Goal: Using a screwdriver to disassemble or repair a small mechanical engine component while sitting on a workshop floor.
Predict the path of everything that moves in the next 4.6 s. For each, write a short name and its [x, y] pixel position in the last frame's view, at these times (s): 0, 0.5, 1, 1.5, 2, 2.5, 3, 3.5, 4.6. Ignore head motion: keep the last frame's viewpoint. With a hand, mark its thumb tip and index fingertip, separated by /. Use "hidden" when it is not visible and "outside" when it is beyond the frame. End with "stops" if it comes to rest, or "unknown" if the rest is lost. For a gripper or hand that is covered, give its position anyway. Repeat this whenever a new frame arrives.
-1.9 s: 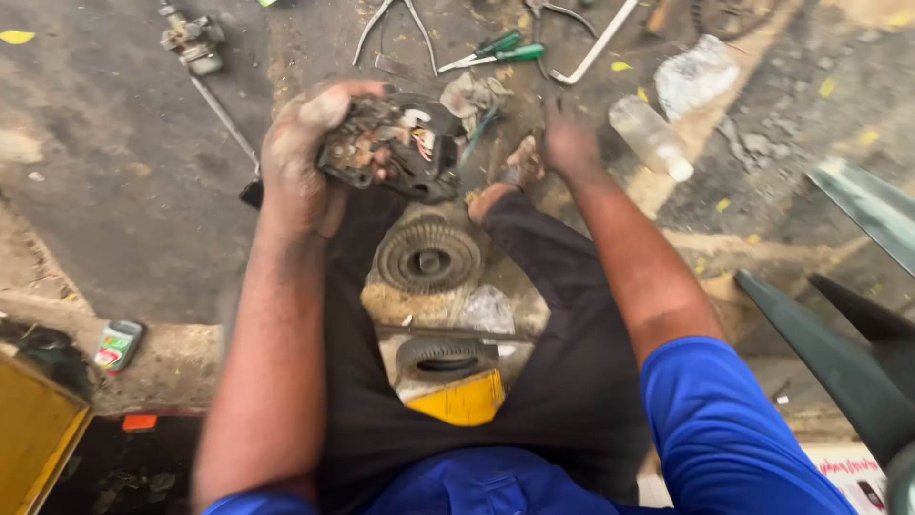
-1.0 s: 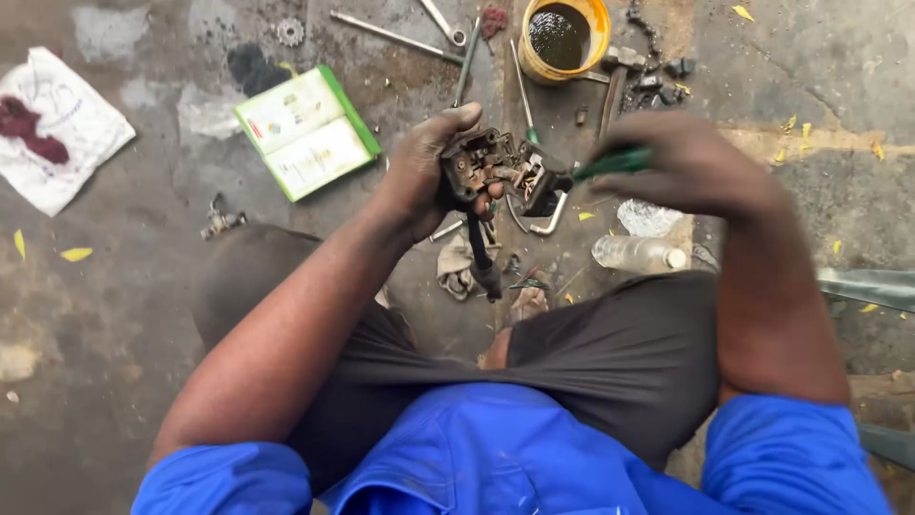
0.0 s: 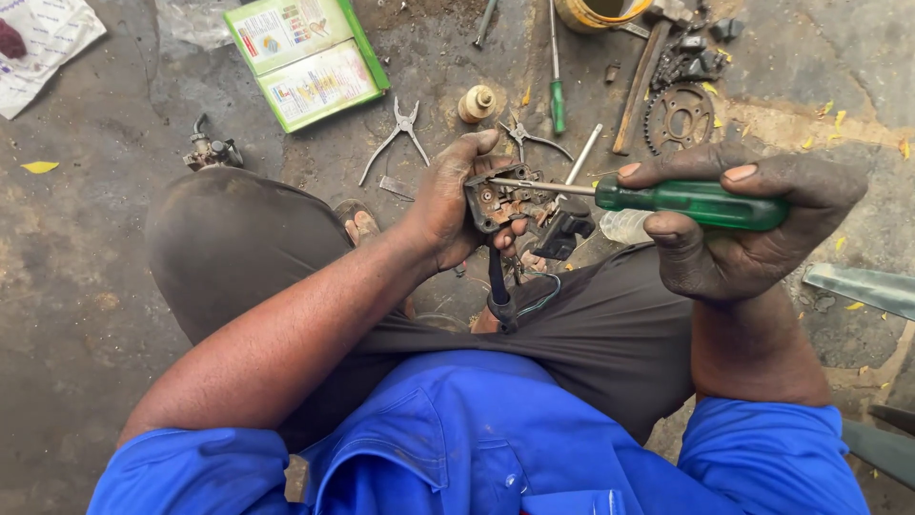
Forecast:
black handlebar switch assembly with wires: [518, 207] [517, 212] [507, 214] [509, 221] [492, 155] [474, 146] [467, 152] [464, 146] [475, 131]
large green-handled screwdriver: [636, 196] [617, 186] [618, 192] [615, 209] [620, 180] [576, 163] [571, 168] [658, 141] [709, 97]
left hand: [484, 130]/[519, 167] [482, 142]/[506, 167] [482, 143]/[499, 162] [491, 154]/[502, 181] [462, 88]/[469, 102] [441, 87]/[454, 112] [442, 96]/[445, 95] [435, 85]/[457, 102] [455, 78]/[475, 101]
right hand: [651, 219]/[740, 174] [629, 191]/[721, 137] [659, 213]/[691, 151] [639, 225]/[658, 196] [626, 185]/[614, 143] [566, 191]/[531, 155] [528, 195]/[504, 148] [581, 160]/[597, 126] [644, 134]/[662, 100]

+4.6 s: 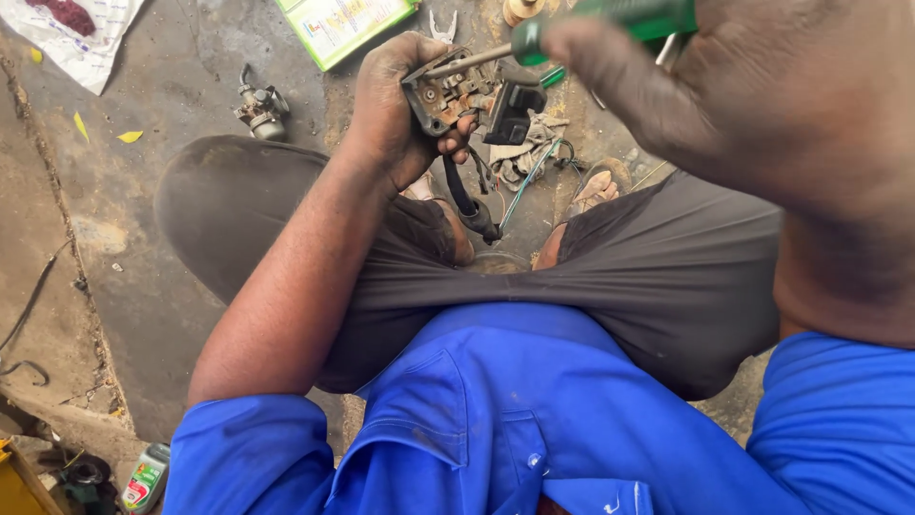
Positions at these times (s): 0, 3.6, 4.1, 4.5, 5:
black handlebar switch assembly with wires: [465, 97] [545, 67] outside outside [389, 37]
large green-handled screwdriver: [550, 39] hidden [576, 26] [525, 26] [464, 25]
white plastic packet: [74, 34] hidden hidden [283, 82] [283, 82]
right hand: [609, 70]/[628, 18] [558, 92]/outside outside outside [395, 50]/[458, 15]

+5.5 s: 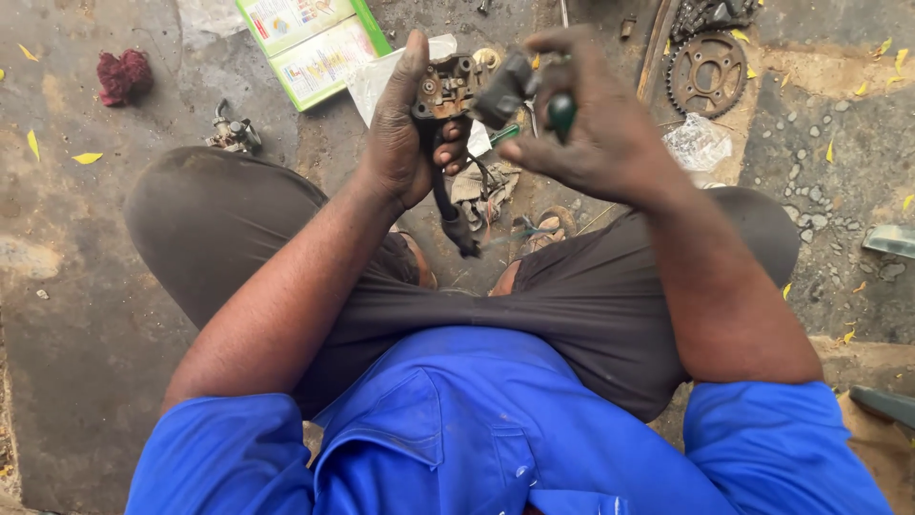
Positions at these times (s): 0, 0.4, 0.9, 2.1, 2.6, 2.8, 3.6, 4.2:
black handlebar switch assembly with wires: [466, 89] [496, 146] [505, 154] [496, 150] [492, 153] stops
large green-handled screwdriver: [562, 100] [694, 82] [609, 106] [600, 144] [563, 176] [564, 179] [533, 189] [512, 250]
left hand: [402, 39]/[470, 90] [455, 74]/[492, 132] [465, 83]/[494, 154] [447, 79]/[483, 147] [453, 84]/[489, 151] [459, 83]/[491, 150] [454, 91]/[485, 137] [440, 129]/[485, 139]
right hand: [522, 135]/[542, 46] [752, 74]/[836, 9] [637, 110]/[726, 74] [641, 172]/[712, 91] [614, 214]/[657, 169] [624, 218]/[662, 174] [558, 244]/[590, 225] [595, 430]/[568, 351]

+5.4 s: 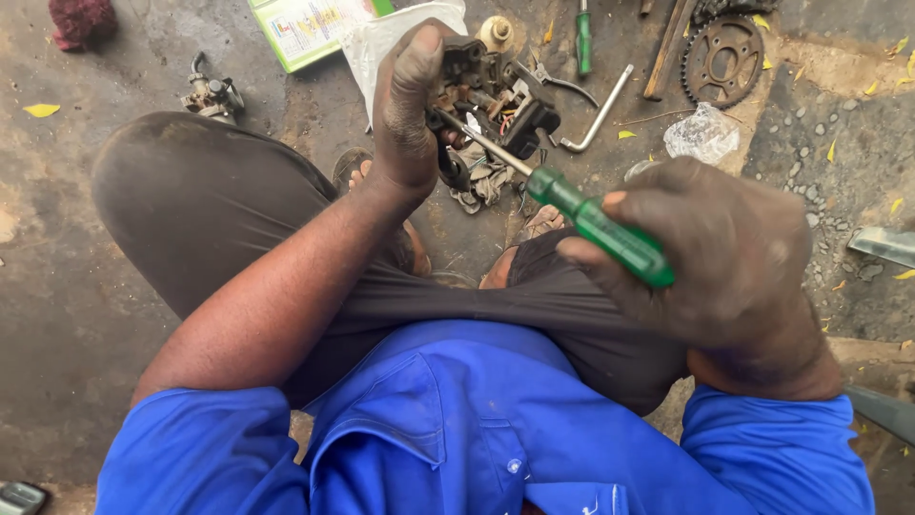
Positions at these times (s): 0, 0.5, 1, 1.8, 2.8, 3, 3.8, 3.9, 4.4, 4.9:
black handlebar switch assembly with wires: [489, 103] [489, 94] [488, 100] [489, 79] [487, 64] [487, 60] [482, 55] [482, 56] [477, 53] [474, 54]
large green-handled screwdriver: [558, 193] [572, 172] [569, 167] [577, 162] [583, 154] [591, 145] [590, 140] [587, 141] [593, 132] [589, 134]
left hand: [425, 45]/[466, 79] [424, 47]/[464, 75] [430, 58]/[464, 85] [444, 74]/[463, 46] [440, 72]/[453, 32] [444, 75]/[452, 36] [437, 70]/[448, 32] [436, 69]/[447, 30] [431, 69]/[432, 10] [426, 70]/[424, 9]
right hand: [562, 243]/[625, 202] [591, 226]/[632, 194] [565, 210]/[623, 179] [590, 186]/[634, 160] [586, 176]/[649, 123] [603, 171]/[667, 106] [604, 175]/[701, 105] [611, 164]/[691, 110] [596, 174]/[727, 65] [603, 160]/[708, 63]

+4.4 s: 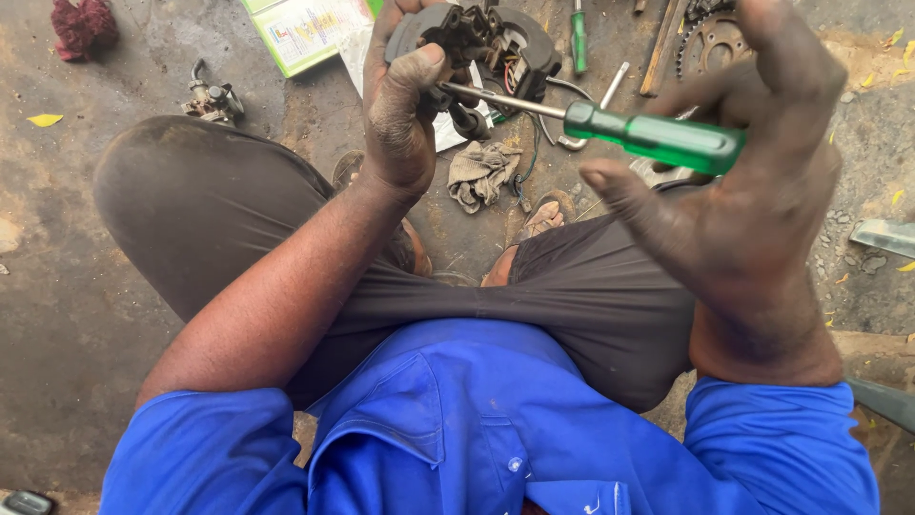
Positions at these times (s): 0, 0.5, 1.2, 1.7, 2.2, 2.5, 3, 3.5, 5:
black handlebar switch assembly with wires: [478, 47] [474, 48] [500, 87] [489, 91] [480, 93] [471, 101] [499, 154] [505, 202] [522, 186]
large green-handled screwdriver: [592, 123] [589, 125] [568, 157] [542, 128] [603, 144] [621, 143] [609, 99] [659, 156] [623, 111]
left hand: [431, 64]/[432, 4] [426, 65]/[424, 5] [482, 98]/[497, 59] [467, 99]/[480, 66] [459, 98]/[475, 71] [440, 85]/[465, 84] [460, 78]/[479, 106] [515, 105]/[525, 154] [501, 93]/[519, 145]
right hand: [596, 166]/[729, 49] [604, 152]/[709, 48] [527, 141]/[536, 122] [533, 117]/[529, 105] [498, 126]/[488, 104] [485, 135]/[475, 128] [553, 123]/[567, 114] [895, 111]/[788, 143] [732, 15]/[683, 49]

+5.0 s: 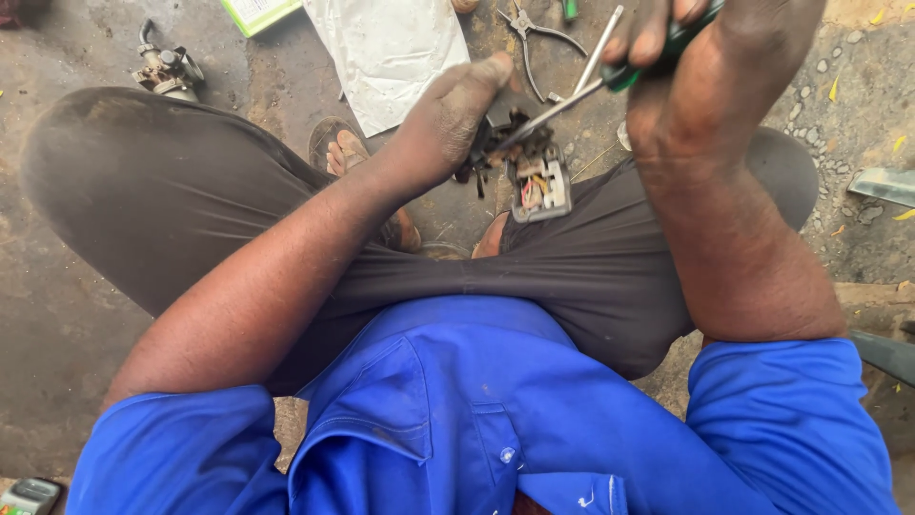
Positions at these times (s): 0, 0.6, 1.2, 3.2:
black handlebar switch assembly with wires: [518, 157] [516, 160] [518, 155] [481, 100]
large green-handled screwdriver: [629, 72] [625, 56] [747, 48] [679, 9]
left hand: [494, 53]/[514, 113] [498, 57]/[520, 116] [499, 60]/[520, 109] [423, 0]/[476, 50]
right hand: outside outside [831, 1]/outside outside

